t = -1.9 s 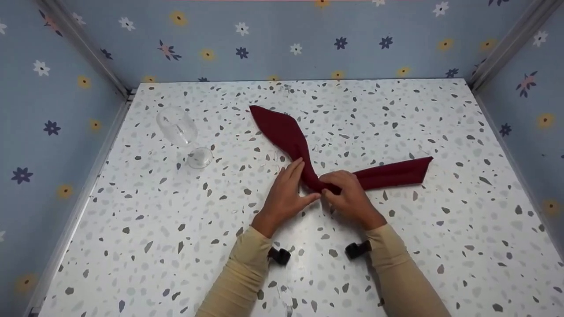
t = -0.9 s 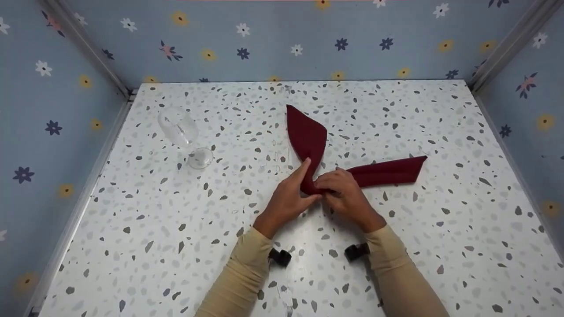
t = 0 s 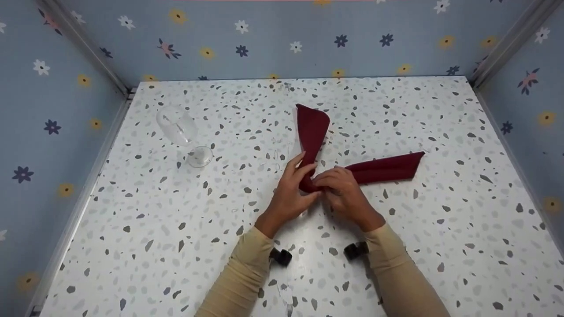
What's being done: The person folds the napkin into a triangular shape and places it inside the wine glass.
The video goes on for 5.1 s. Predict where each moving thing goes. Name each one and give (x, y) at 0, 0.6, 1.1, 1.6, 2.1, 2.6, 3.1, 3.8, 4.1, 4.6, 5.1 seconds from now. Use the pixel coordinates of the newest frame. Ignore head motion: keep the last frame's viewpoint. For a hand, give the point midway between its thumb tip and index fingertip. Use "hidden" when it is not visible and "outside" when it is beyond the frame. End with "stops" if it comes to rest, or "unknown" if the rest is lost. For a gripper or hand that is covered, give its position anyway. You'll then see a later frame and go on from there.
dark red cloth napkin: (308, 182) (312, 180) (315, 175) (322, 161) (331, 157) (337, 158) (346, 155) (348, 154) (347, 153) (349, 154) (355, 152)
left hand: (312, 174) (315, 174) (308, 168) (300, 162) (301, 160) (308, 164) (312, 168) (317, 173) stops
right hand: (311, 182) (313, 180) (319, 170) (309, 173) (318, 169) (323, 170) (328, 170) (331, 167) (330, 158) (327, 158) (328, 161)

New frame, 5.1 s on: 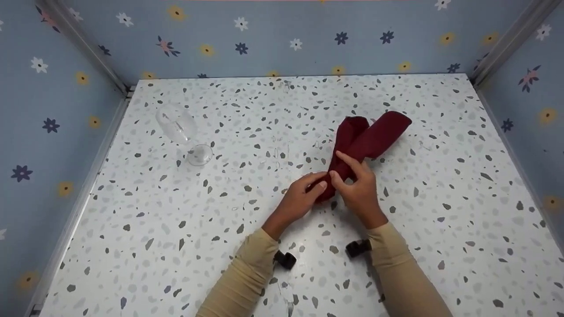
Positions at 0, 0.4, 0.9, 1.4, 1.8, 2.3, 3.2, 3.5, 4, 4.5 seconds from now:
dark red cloth napkin: (356, 150) (356, 149) (349, 152) (356, 149) (364, 148) (369, 150) stops
left hand: (321, 174) (325, 177) (327, 182) (310, 173) (270, 156) (218, 151) (177, 130) (178, 125) (176, 120) (182, 122)
right hand: (328, 160) (328, 160) (324, 162) (329, 163) (337, 169) (343, 172) (348, 175) stops

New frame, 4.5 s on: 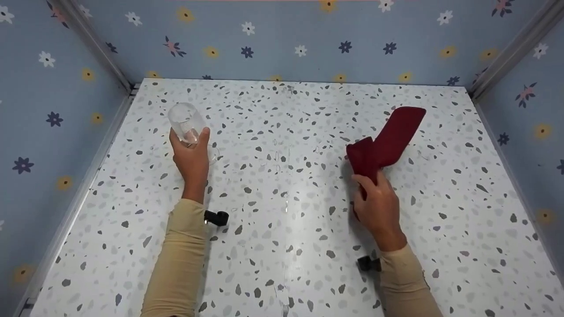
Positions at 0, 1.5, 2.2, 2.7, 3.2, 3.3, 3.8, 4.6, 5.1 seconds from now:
clear wine glass: (190, 131) (217, 134) (233, 134) (244, 135) (256, 138) (258, 138) (276, 141) (296, 144) (303, 144)
left hand: (186, 122) (212, 125) (227, 127) (238, 129) (251, 131) (254, 131) (272, 135) (290, 138) (299, 138)

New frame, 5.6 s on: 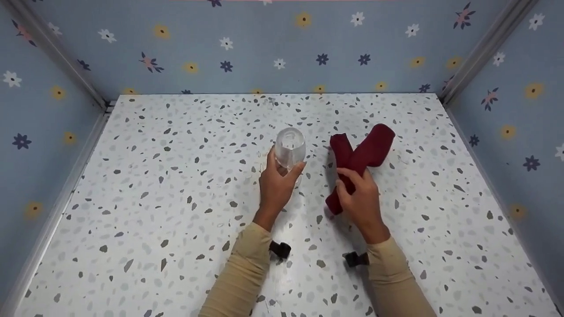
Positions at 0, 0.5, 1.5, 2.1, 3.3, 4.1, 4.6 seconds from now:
dark red cloth napkin: (353, 162) (350, 142) (337, 95) (317, 84) (287, 100) (285, 112) (287, 117)
right hand: (331, 172) (328, 149) (314, 106) (291, 95) (272, 126) (269, 133) (268, 137)

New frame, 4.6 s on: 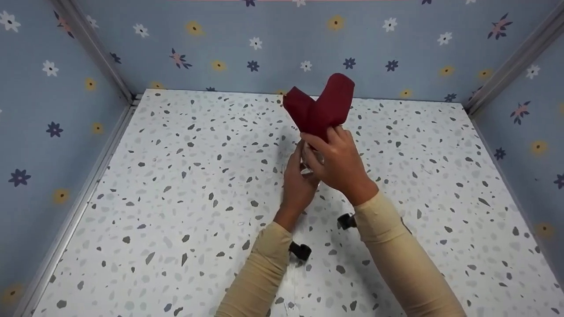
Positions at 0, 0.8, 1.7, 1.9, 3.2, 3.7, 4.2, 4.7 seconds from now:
dark red cloth napkin: (318, 120) (317, 123) (321, 129) (321, 130) (324, 135) stops
right hand: (298, 139) (298, 140) (303, 143) (303, 143) (311, 147) stops

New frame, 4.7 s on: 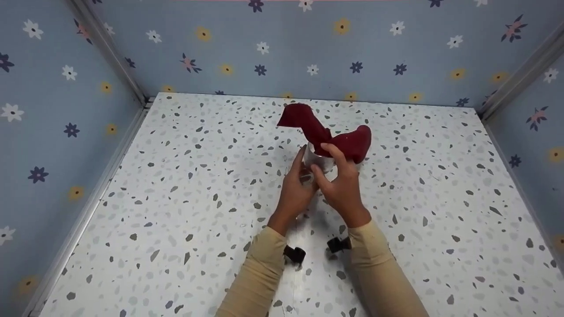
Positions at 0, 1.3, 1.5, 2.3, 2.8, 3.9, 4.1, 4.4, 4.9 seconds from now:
left hand: (306, 158) (297, 125) (295, 121) (290, 121) (290, 129) (284, 161) (285, 162) (287, 162) (290, 161)

